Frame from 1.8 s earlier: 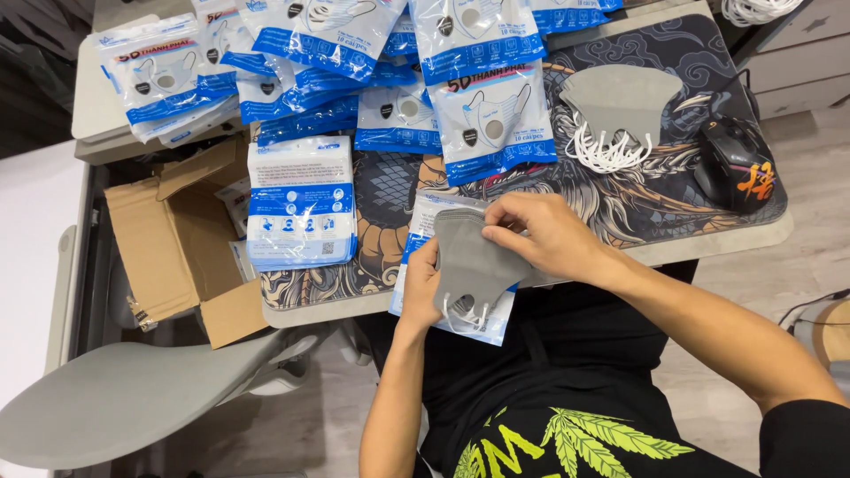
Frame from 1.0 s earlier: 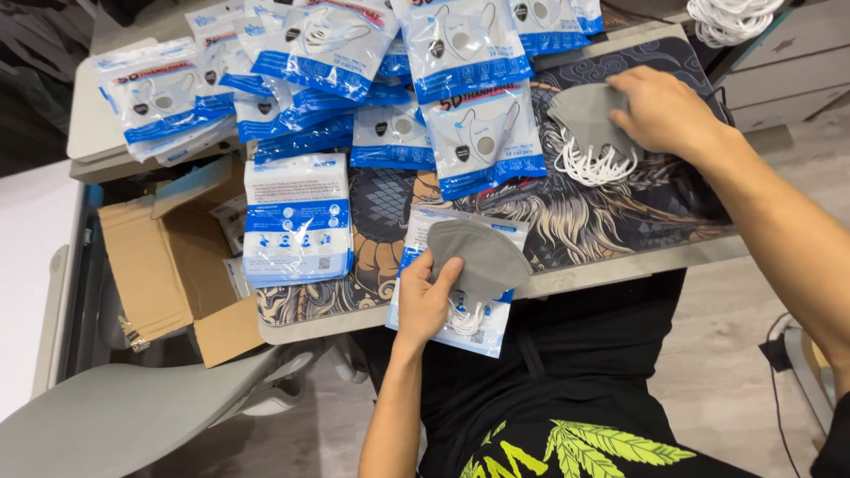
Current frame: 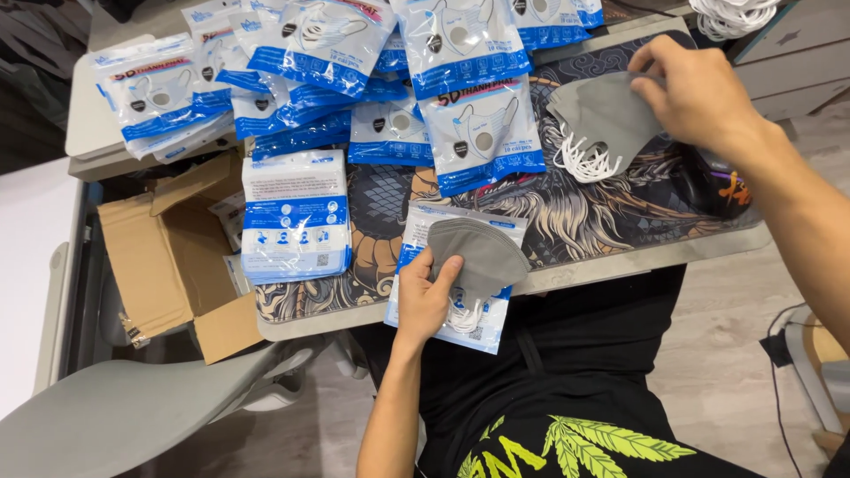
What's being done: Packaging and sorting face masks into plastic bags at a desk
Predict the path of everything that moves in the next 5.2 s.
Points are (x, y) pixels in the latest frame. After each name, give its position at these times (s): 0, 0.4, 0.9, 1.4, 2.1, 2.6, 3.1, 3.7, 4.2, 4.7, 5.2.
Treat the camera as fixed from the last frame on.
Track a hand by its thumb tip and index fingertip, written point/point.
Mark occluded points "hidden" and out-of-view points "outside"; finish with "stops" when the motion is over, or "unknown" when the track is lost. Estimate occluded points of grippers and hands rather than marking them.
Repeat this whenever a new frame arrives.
fanned stack of gray face masks: (478, 258) (477, 255) (459, 244) (463, 252) (478, 255) stops
gray face mask with white loops: (608, 114) (612, 101) (537, 291) (465, 262) hidden hidden hidden hidden hidden hidden hidden
gray face mask with white loops: hidden hidden hidden (588, 109) (588, 109) (588, 108) (590, 111) (601, 103) (603, 124) (606, 120) (657, 141)
right hand: (639, 84)/(639, 70) (673, 82)/(650, 68) (550, 251)/(542, 233) (478, 232)/(481, 230) (596, 100)/(600, 71) (603, 111)/(620, 83) (612, 102)/(620, 94) (653, 82)/(621, 80) (611, 168)/(610, 139) (614, 151)/(606, 144) (670, 120)/(696, 112)

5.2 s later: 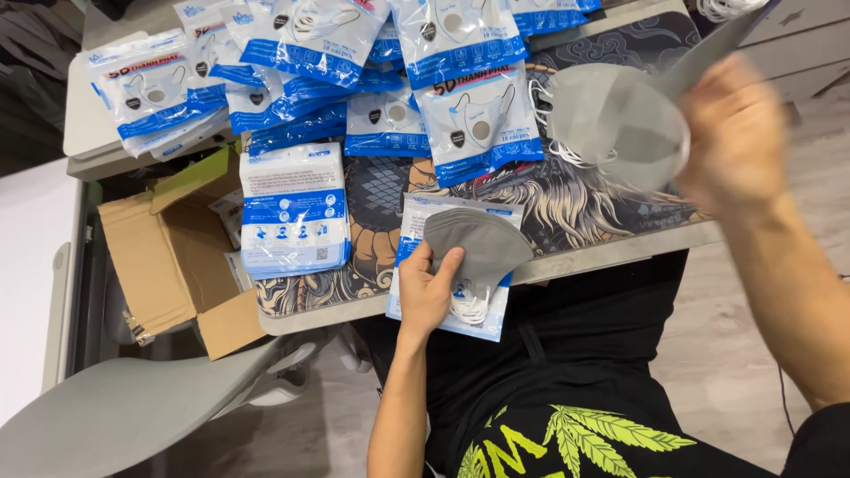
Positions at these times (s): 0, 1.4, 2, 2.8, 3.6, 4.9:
gray face mask with white loops: (579, 104) (590, 107) (589, 109) (589, 129) (471, 257) hidden
right hand: (668, 105)/(693, 95) (594, 112)/(622, 88) (601, 110)/(624, 92) (644, 111)/(614, 104) (493, 235)/(492, 231) (600, 103)/(629, 80)

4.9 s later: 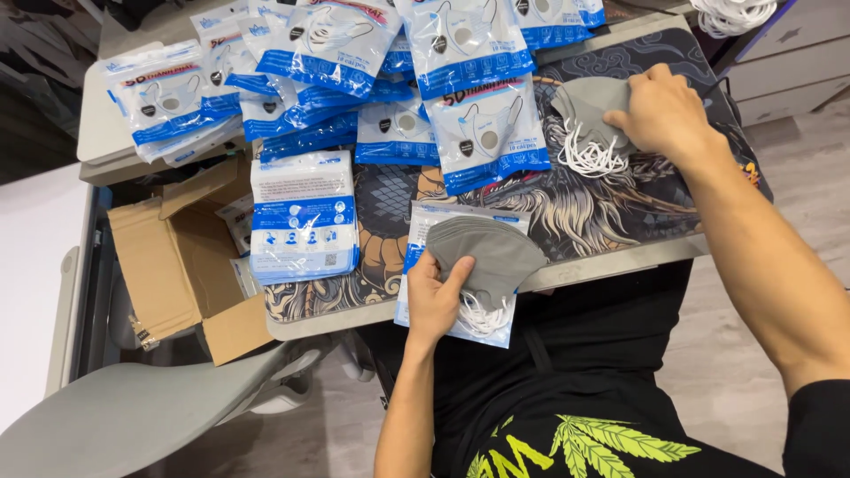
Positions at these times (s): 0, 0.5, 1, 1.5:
gray face mask with white loops: (600, 109) (605, 108) (628, 108) (572, 252)
right hand: (606, 114)/(634, 92) (605, 120)/(640, 70) (641, 111)/(660, 73) (617, 232)/(596, 235)

